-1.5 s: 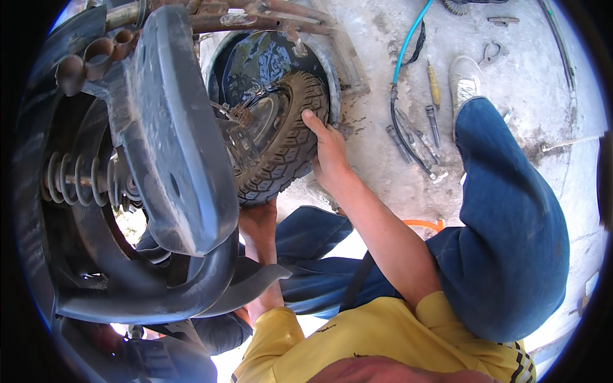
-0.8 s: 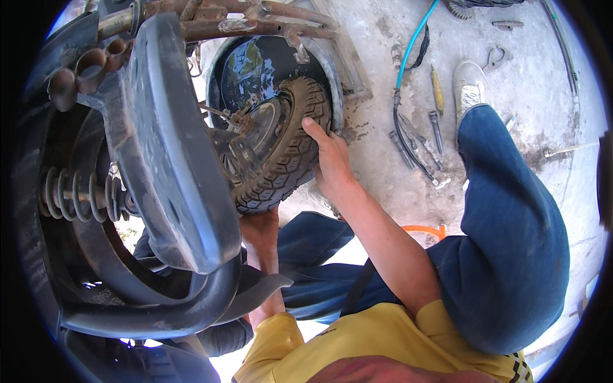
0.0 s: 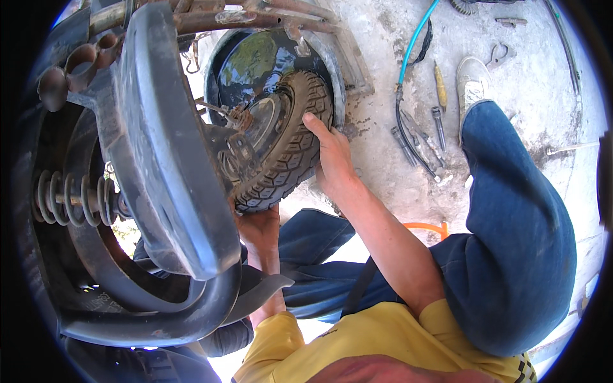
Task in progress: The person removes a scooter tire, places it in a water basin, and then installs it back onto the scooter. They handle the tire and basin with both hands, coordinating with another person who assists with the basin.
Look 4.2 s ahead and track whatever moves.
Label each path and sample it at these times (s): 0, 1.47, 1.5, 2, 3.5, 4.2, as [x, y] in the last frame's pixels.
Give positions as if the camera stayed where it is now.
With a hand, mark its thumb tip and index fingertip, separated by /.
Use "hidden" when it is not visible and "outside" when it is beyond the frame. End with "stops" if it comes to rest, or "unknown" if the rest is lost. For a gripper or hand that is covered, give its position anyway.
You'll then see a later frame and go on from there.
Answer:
scooter wheel with black treaded tire: [278, 139] [279, 129] [278, 129] [262, 125] [273, 117] [276, 127]
left hand: [227, 199]/[235, 177] [230, 190]/[243, 170] [229, 191]/[242, 171] [208, 199]/[222, 178] [223, 190]/[235, 168] [229, 194]/[241, 172]
right hand: [309, 115]/[301, 116] [266, 162]/[292, 151] [267, 161]/[292, 151] [252, 171]/[276, 150] [271, 172]/[288, 146] [305, 105]/[315, 113]

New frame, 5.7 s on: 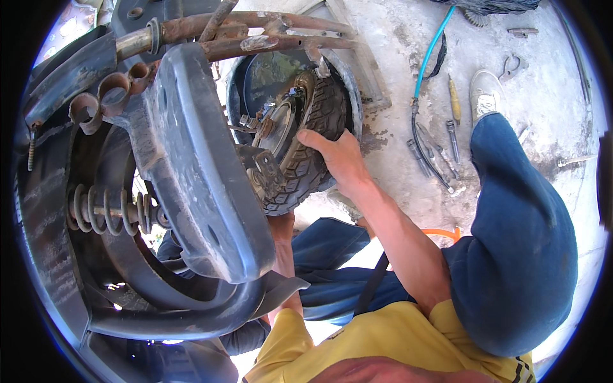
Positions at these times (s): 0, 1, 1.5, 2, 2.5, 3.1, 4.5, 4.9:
left hand: [248, 201]/[260, 180] [263, 195]/[273, 175] [263, 195]/[275, 176] [264, 194]/[275, 176] [264, 195]/[275, 176] [264, 195]/[275, 177] [265, 197]/[276, 177] [256, 197]/[269, 176]
right hand: [305, 135]/[310, 133] [295, 155]/[316, 143] [321, 127]/[327, 128] [323, 122]/[330, 124] [323, 122]/[329, 124] [322, 122]/[329, 125] [329, 110]/[327, 126] [313, 137]/[309, 131]

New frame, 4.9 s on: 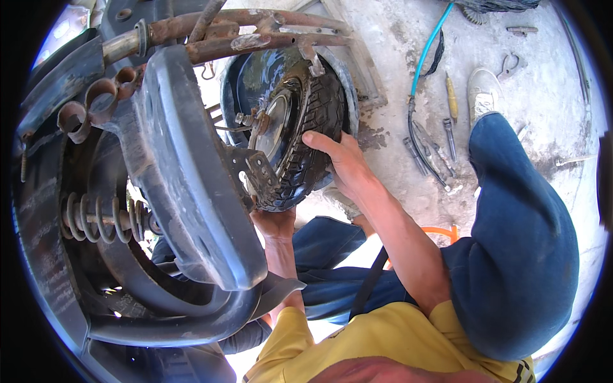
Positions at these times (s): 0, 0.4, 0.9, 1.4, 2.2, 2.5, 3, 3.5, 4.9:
left hand: [250, 197]/[263, 176] [236, 203]/[251, 183] [253, 192]/[265, 173] [253, 190]/[263, 171] [254, 190]/[264, 171] [254, 191]/[265, 172] [254, 191]/[264, 172] [254, 191]/[265, 172] [249, 189]/[259, 169]
right hand: [308, 137]/[303, 130] [278, 190]/[291, 155] [296, 158]/[308, 140] [331, 118]/[327, 124] [335, 116]/[328, 121] [339, 114]/[324, 126] [336, 109]/[323, 118] [334, 108]/[322, 116] [294, 159]/[302, 142]

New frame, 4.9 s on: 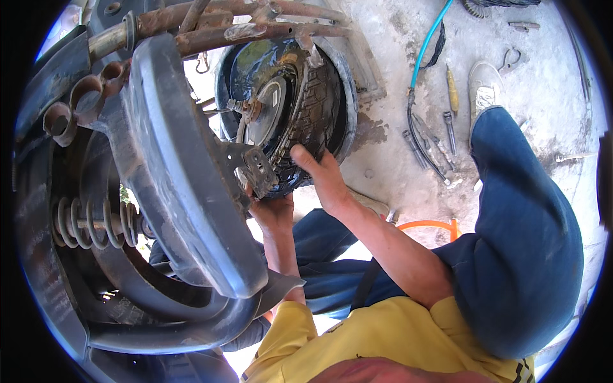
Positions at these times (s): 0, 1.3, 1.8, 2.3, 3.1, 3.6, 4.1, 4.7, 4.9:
left hand: [246, 183]/[256, 162] [246, 182]/[252, 160] [247, 183]/[251, 161] [247, 183]/[251, 161] [247, 183]/[252, 163] [232, 191]/[244, 170] [244, 176]/[254, 157] stops
right hand: [293, 151]/[300, 134] [312, 121]/[312, 114] [311, 119]/[316, 109] [327, 100]/[320, 107] [316, 107]/[316, 111] [283, 165]/[293, 131] [288, 149]/[292, 138] [295, 139]/[306, 132] [295, 139]/[307, 131]

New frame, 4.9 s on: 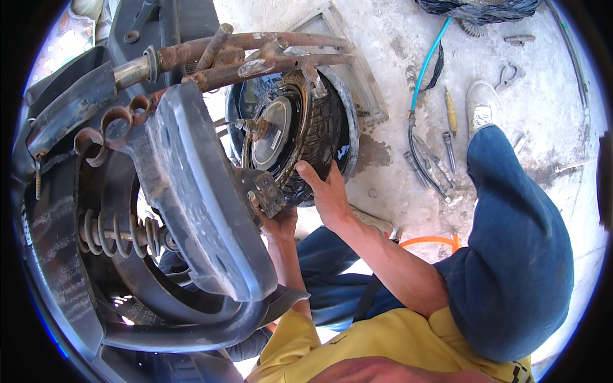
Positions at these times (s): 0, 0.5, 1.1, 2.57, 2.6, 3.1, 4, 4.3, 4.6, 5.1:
left hand: [253, 195]/[262, 177] [252, 197]/[263, 178] [248, 198]/[261, 180] [259, 203]/[267, 183] [259, 201]/[267, 183] [254, 195]/[267, 178] [257, 201]/[264, 185] [256, 200]/[265, 184] [257, 203]/[266, 186] [264, 206]/[279, 185]
right hand: [301, 163]/[313, 155] [300, 164]/[312, 155] [317, 124]/[330, 123] [313, 146]/[311, 139] [314, 146]/[312, 139] [301, 165]/[310, 151] [296, 169]/[308, 157] stops

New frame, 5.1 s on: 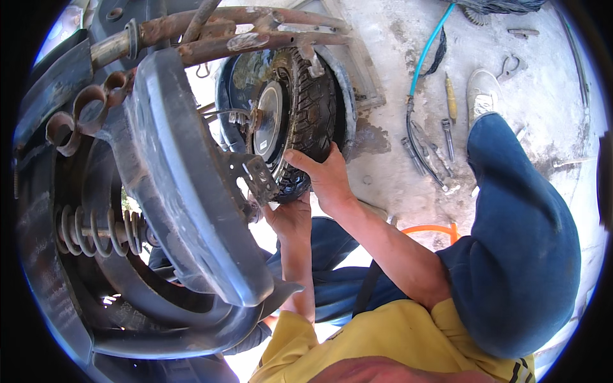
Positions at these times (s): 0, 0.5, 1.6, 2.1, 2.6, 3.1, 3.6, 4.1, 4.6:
left hand: [255, 194]/[271, 172] [257, 190]/[266, 173] [239, 191]/[252, 171] [240, 191]/[254, 169] [247, 186]/[256, 165] [250, 198]/[259, 179] [248, 191]/[256, 172] [246, 200]/[250, 181] [253, 198]/[260, 178]
right hand: [288, 154]/[304, 141] [308, 116]/[312, 118] [280, 163]/[311, 148] [283, 160]/[311, 145] [297, 144]/[317, 137] [287, 167]/[323, 144] [299, 141]/[322, 126] [305, 134]/[313, 122] [309, 123]/[321, 119]

